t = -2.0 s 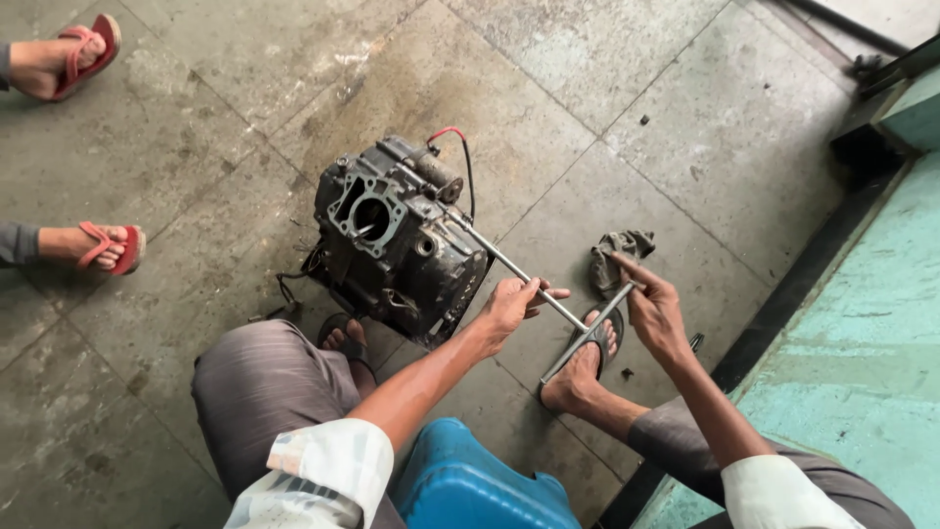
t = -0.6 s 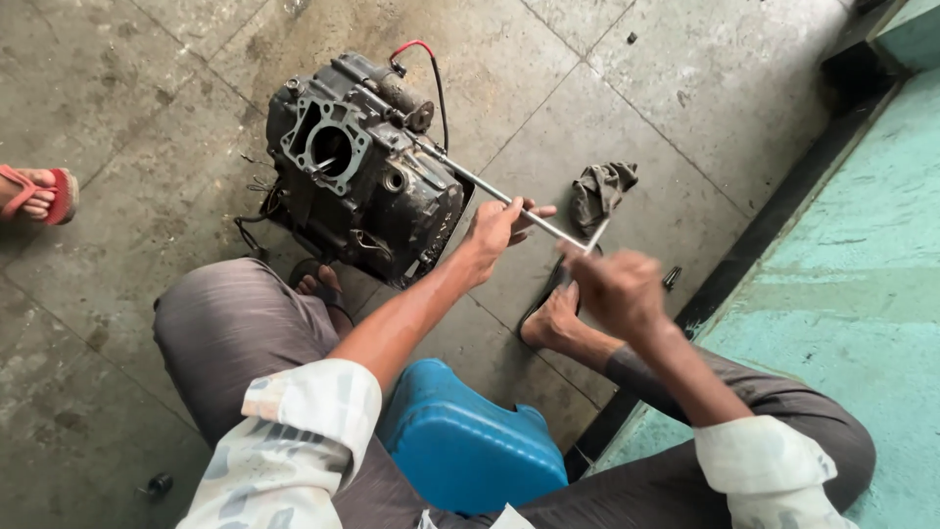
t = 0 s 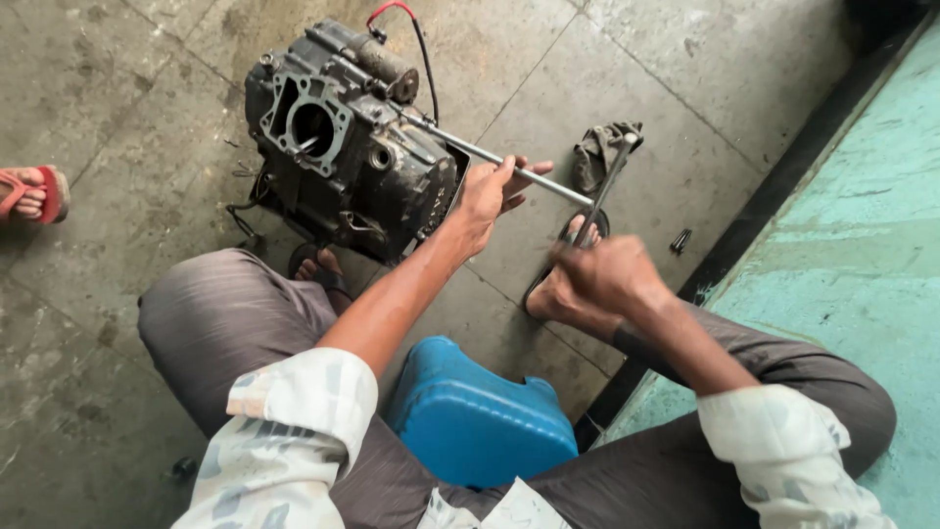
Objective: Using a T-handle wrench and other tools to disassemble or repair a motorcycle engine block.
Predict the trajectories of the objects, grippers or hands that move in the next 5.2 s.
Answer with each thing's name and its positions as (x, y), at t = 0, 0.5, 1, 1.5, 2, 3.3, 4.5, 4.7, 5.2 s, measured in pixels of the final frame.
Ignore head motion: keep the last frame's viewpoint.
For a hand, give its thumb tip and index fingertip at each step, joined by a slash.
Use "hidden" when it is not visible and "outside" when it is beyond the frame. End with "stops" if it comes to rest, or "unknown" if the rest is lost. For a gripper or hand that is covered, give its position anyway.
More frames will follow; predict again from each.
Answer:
metal T-handle socket wrench: (535, 178) (534, 183) (596, 210) (584, 225) (517, 231) (542, 201) (535, 195) (531, 194) (523, 197)
left hand: (509, 159)/(522, 169) (507, 166)/(523, 175) (511, 177)/(526, 190) unknown
right hand: (570, 255)/(562, 243) (583, 249)/(576, 230) (564, 233)/(575, 225) (582, 243)/(569, 227) (601, 224)/(604, 231) (609, 214)/(593, 214) (591, 239)/(581, 207) (567, 280)/(544, 247) (572, 263)/(558, 237)

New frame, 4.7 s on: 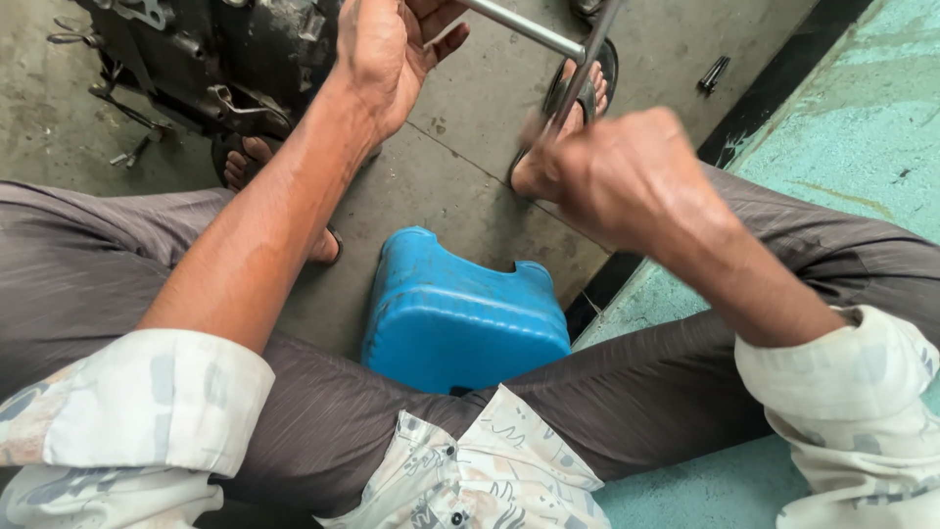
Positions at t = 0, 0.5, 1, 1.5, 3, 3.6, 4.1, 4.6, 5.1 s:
metal T-handle socket wrench: (499, 15) (485, 22) (367, 27) outside outside (39, 95) (66, 105) (22, 119) (279, 90)
small dark engine bolt: hidden hidden hidden outside outside (728, 59) (693, 62) hidden hidden
left hand: outside outside outside/(398, 15) outside outside unknown
right hand: (560, 155)/(522, 106) (566, 128)/(543, 86) outside outside outside (731, 45)/(738, 50) (702, 62)/(718, 62) outside (378, 261)/(343, 134)

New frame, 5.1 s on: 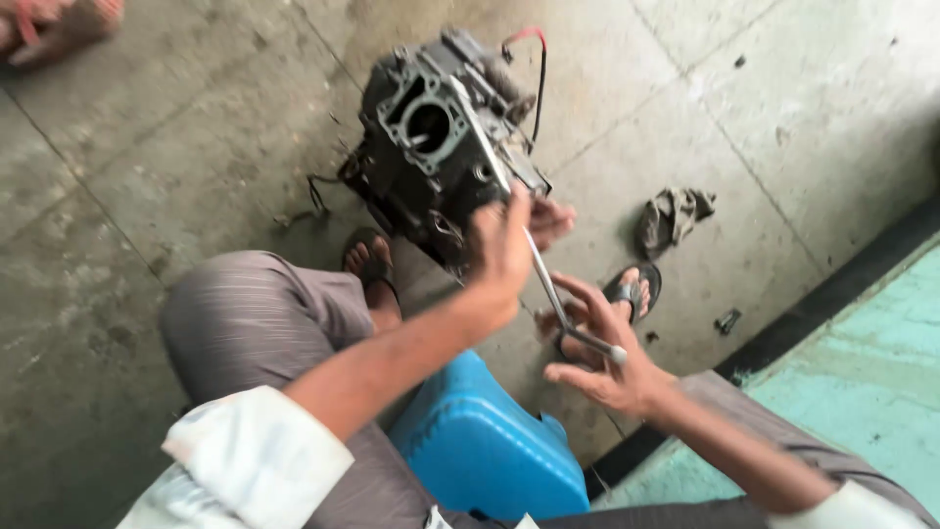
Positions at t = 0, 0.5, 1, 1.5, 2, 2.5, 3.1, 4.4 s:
metal T-handle socket wrench: (526, 235) (590, 232) (583, 218) (580, 212) (568, 207) (573, 207) (579, 212) (580, 227)
left hand: (519, 182)/(551, 209) (585, 245)/(575, 228) (588, 270)/(581, 225) (591, 275)/(590, 240) (594, 263)/(593, 239) (600, 272)/(596, 255) (590, 283)/(590, 270) (621, 237)/(604, 221)
right hand: (557, 363)/(560, 276) (622, 258)/(599, 261) (623, 247)/(599, 248) (621, 243)/(614, 258) (615, 244)/(601, 251) (613, 243)/(607, 255) (602, 245)/(596, 237) (628, 277)/(612, 254)

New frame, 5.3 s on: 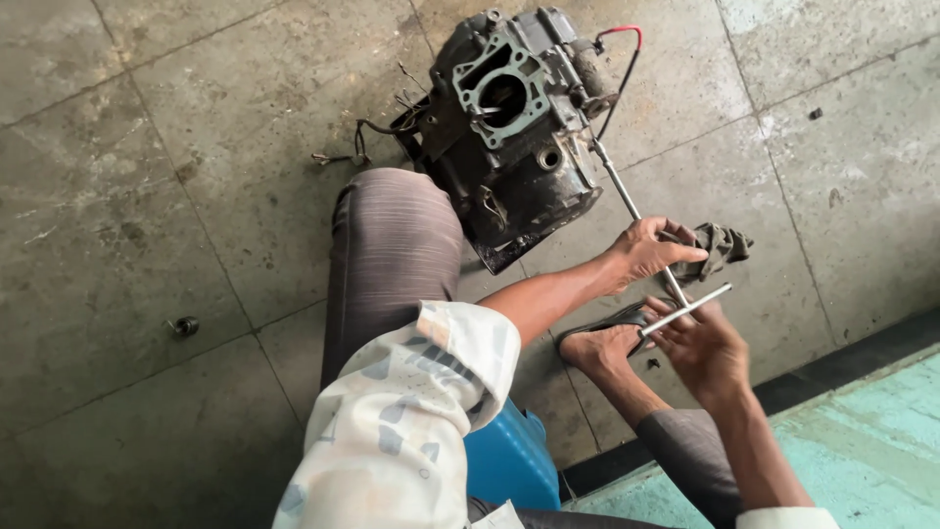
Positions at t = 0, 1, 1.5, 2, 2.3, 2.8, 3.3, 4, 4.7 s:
metal T-handle socket wrench: (651, 242) (660, 217) (676, 224) (677, 232) (681, 228) (678, 231) (685, 225) (655, 228) (661, 238)
left hand: (701, 256)/(691, 244) (698, 238)/(698, 224) (701, 241)/(702, 228) (709, 246)/(708, 233) (707, 238)/(705, 227) (708, 224)/(707, 218) (706, 213)/(705, 211) (696, 242)/(692, 232) (699, 238)/(692, 228)
right hand: (704, 304)/(672, 291) (691, 284)/(695, 265) (704, 293)/(721, 272) (702, 288)/(681, 291) (734, 282)/(750, 258) (651, 327)/(649, 314) (693, 299)/(698, 278) (666, 289)/(684, 251) (706, 292)/(672, 287)

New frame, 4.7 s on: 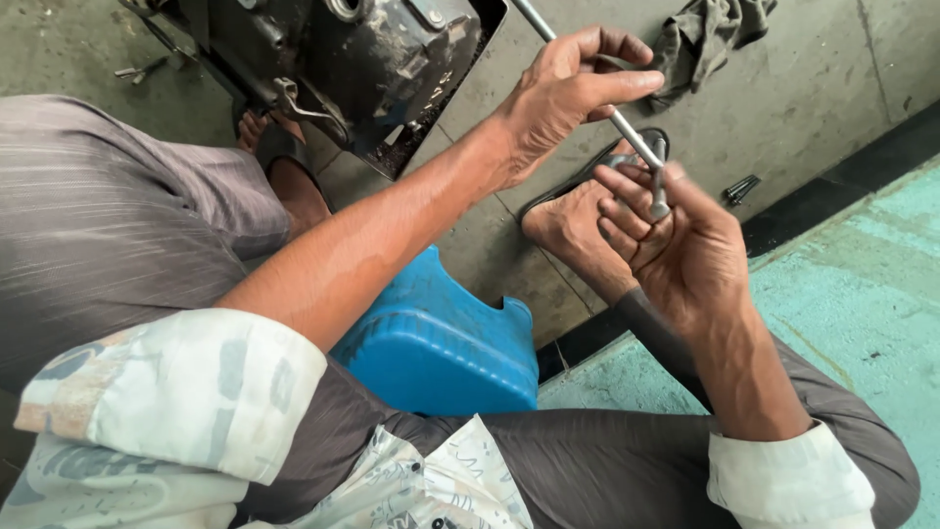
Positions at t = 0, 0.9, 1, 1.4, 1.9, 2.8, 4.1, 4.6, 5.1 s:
metal T-handle socket wrench: (599, 97) (592, 94) (591, 93) (598, 81) (585, 77) (574, 88) stops
left hand: (652, 87)/(651, 62) (644, 76)/(648, 48) (647, 79)/(649, 53) (644, 78)/(644, 54) (652, 73)/(653, 44) (637, 65)/(638, 35) (650, 111)/(647, 71) stops
right hand: (675, 170)/(630, 167) (715, 137)/(813, 89) (683, 153)/(743, 93) (620, 178)/(614, 154) (644, 162)/(657, 117) (699, 142)/(751, 78) (624, 133)/(607, 141) (623, 135)/(613, 146) (623, 135)/(603, 141)

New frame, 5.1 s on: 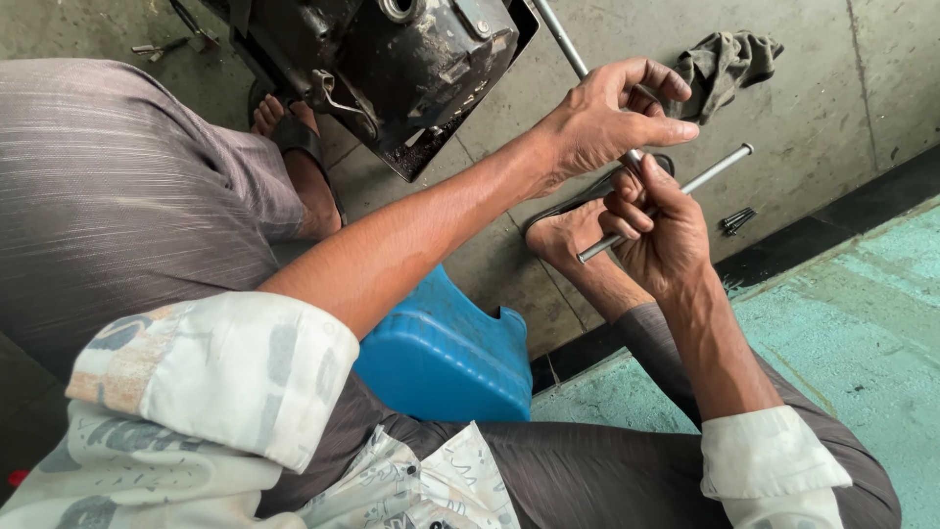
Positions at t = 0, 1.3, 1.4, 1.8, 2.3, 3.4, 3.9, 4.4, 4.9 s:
metal T-handle socket wrench: (609, 113) (612, 111) (630, 126) (620, 155) (597, 120) (634, 122) (624, 131) (630, 129) (651, 134)
left hand: (687, 135)/(682, 99) (681, 142)/(682, 106) (687, 147)/(689, 111) (662, 178)/(672, 146) (607, 161)/(618, 150) (624, 139)/(624, 140) (617, 148)/(619, 152) (624, 140)/(626, 141) (626, 134)/(628, 136)
right hand: (654, 158)/(634, 162) (670, 202)/(688, 164) (651, 217)/(658, 180) (671, 194)/(716, 139) (634, 200)/(640, 161) (672, 215)/(653, 225) (708, 189)/(737, 160) (656, 217)/(669, 186) (762, 204)/(761, 189)

